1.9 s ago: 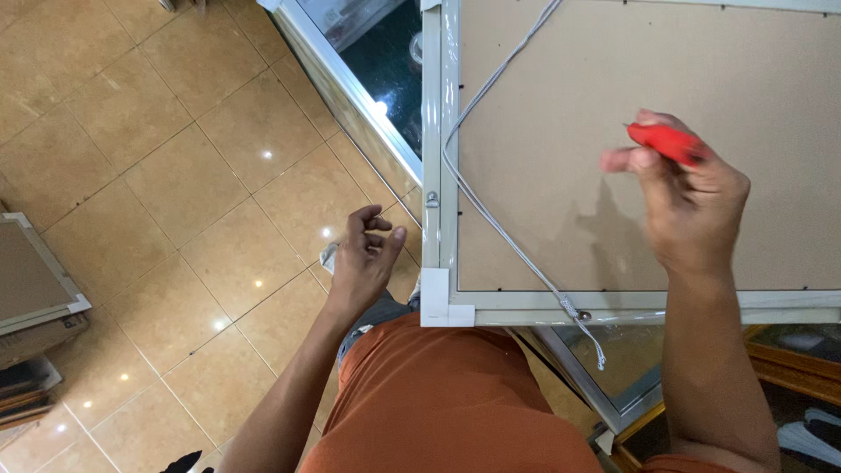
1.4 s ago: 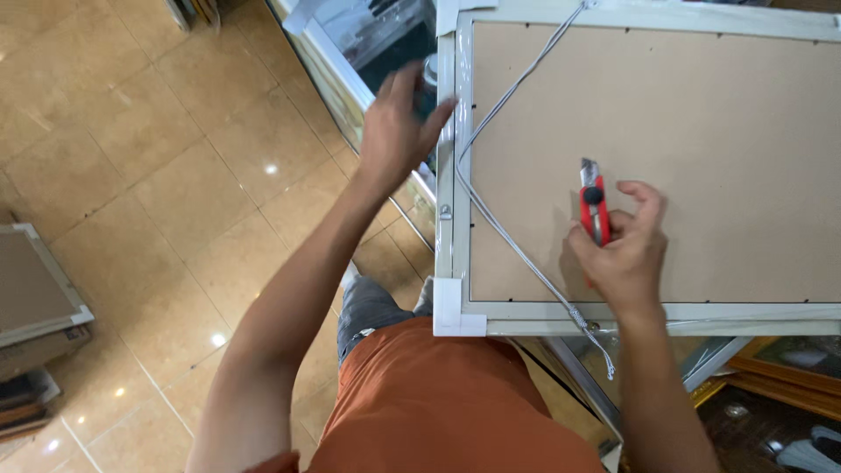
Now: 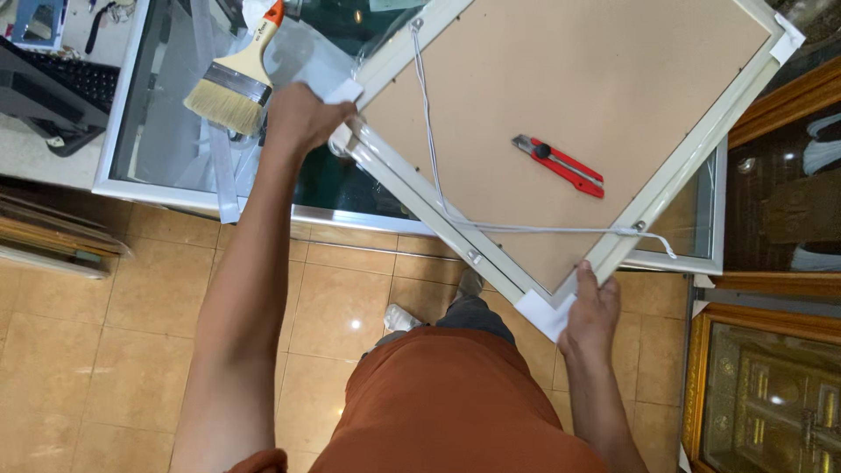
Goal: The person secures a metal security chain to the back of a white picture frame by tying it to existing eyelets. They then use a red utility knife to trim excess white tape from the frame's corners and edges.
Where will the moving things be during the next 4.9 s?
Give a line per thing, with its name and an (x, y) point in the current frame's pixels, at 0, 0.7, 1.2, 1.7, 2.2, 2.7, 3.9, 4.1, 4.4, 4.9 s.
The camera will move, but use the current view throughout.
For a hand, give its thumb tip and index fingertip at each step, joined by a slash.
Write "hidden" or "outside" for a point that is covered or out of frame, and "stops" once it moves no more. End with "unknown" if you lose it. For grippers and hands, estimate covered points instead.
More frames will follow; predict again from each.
white picture frame with cord: (565, 112) (587, 160) (553, 158) (575, 153) (566, 156) stops
red utility knife: (560, 166) (560, 166) (560, 166) (560, 166) (575, 218) (515, 229) (341, 283) (332, 280) (321, 282) (328, 284)
white cardboard corner protector: (344, 96) (380, 218) (381, 220) (378, 222) (380, 237) (376, 231) stops
left hand: (351, 114)/(318, 118) (387, 236)/(359, 226) (382, 246)/(363, 247) (378, 247)/(366, 248) (362, 264)/(340, 247) (363, 249)/(356, 242) (355, 248)/(355, 242) (354, 251)/(359, 238) stops
right hand: (585, 264)/(582, 260) (669, 301)/(668, 299) (599, 228)/(616, 205) (402, 234)/(391, 210) (576, 225)/(585, 206) (534, 212)/(524, 220) (384, 274)/(389, 256) (379, 268)/(384, 253) stops

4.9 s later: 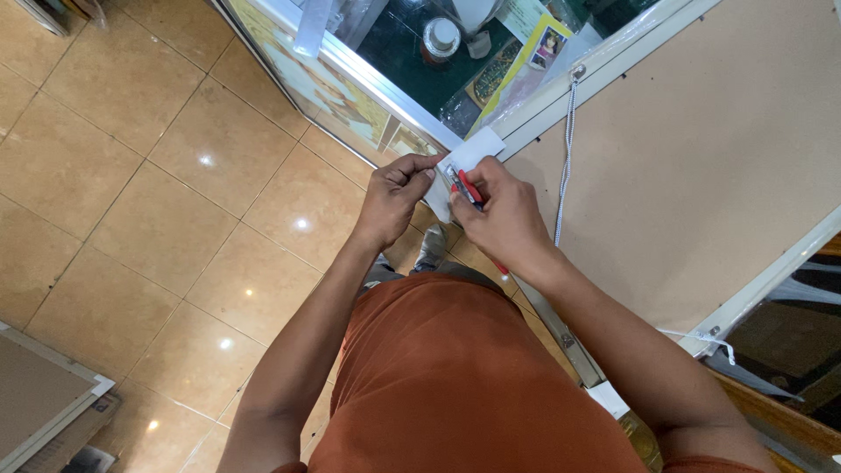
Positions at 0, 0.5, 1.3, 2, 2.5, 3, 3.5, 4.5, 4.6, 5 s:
red utility knife: (472, 198) (468, 199) (475, 232) (509, 222) (516, 219) (507, 218) (509, 212) (513, 213) (514, 211) (519, 218)
white cardboard corner protector: (467, 158) (468, 158) (474, 169) (476, 163) (473, 160) (452, 150) (450, 146) (451, 142) (450, 140) (441, 138)
left hand: (432, 171)/(445, 159) (429, 171)/(444, 160) (437, 181)/(446, 165) (460, 184)/(453, 154) (455, 189)/(455, 175) (450, 164)/(445, 152) (458, 177)/(454, 162) (454, 180)/(454, 169) (459, 172)/(455, 164) (440, 159)/(434, 159)
right hand: (455, 198)/(468, 188) (448, 190)/(458, 187) (462, 210)/(465, 205) (495, 220)/(503, 195) (509, 220)/(502, 192) (502, 219)/(491, 208) (497, 214)/(493, 216) (500, 202)/(494, 209) (504, 198)/(495, 205) (508, 203)/(497, 207)

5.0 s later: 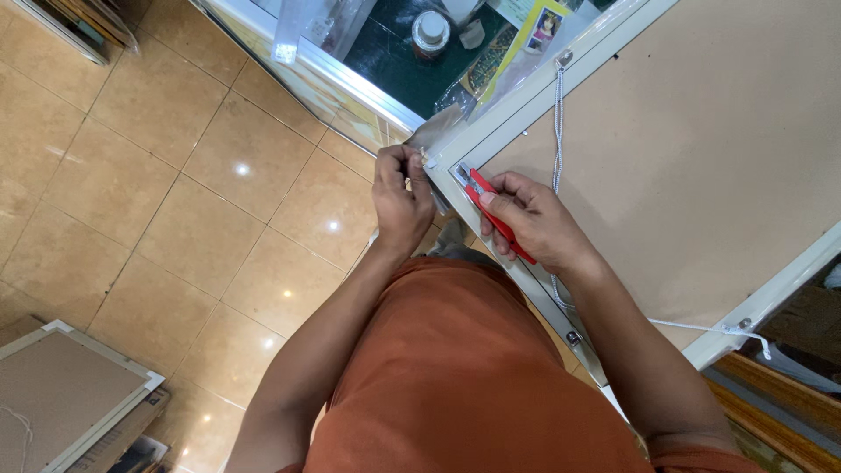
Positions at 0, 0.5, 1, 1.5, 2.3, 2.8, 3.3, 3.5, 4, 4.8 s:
red utility knife: (491, 210) (471, 195) (490, 185) (525, 186) (670, 250) (691, 457) (696, 426) (686, 428) (688, 440) (676, 430)
white cardboard corner protector: (612, 399) (612, 399) (612, 399) (612, 399) (612, 399) (612, 399) (662, 419) (653, 423) (636, 433) (633, 430)
white cardboard corner protector: (432, 134) (456, 147) (459, 152) (445, 152) (424, 150) (372, 122) (372, 122) hidden hidden hidden
left hand: (419, 155)/(413, 156) (446, 182)/(426, 165) (434, 158)/(426, 158) (426, 164)/(426, 154) (419, 148)/(418, 163) (502, 305)/(491, 314) (639, 417)/(664, 401) (640, 435)/(656, 418) (620, 432)/(624, 425) (625, 389)/(616, 391)
right hand: (484, 195)/(477, 200) (469, 195)/(473, 210) (490, 185)/(491, 201) (515, 173)/(516, 178) (665, 233)/(665, 229) (700, 398)/(693, 415) (670, 419)/(687, 399) (667, 407)/(676, 402) (675, 428)/(683, 421) (654, 423)/(664, 420)

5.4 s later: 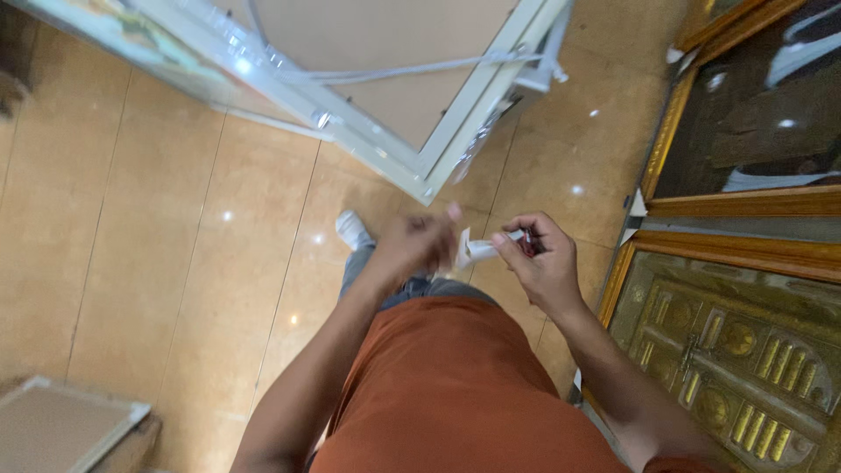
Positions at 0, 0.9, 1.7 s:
red utility knife: (528, 243) (733, 16) outside
white cardboard corner protector: (484, 247) outside outside
left hand: (456, 210)/(453, 239) outside outside
right hand: (500, 238)/(506, 233) outside outside

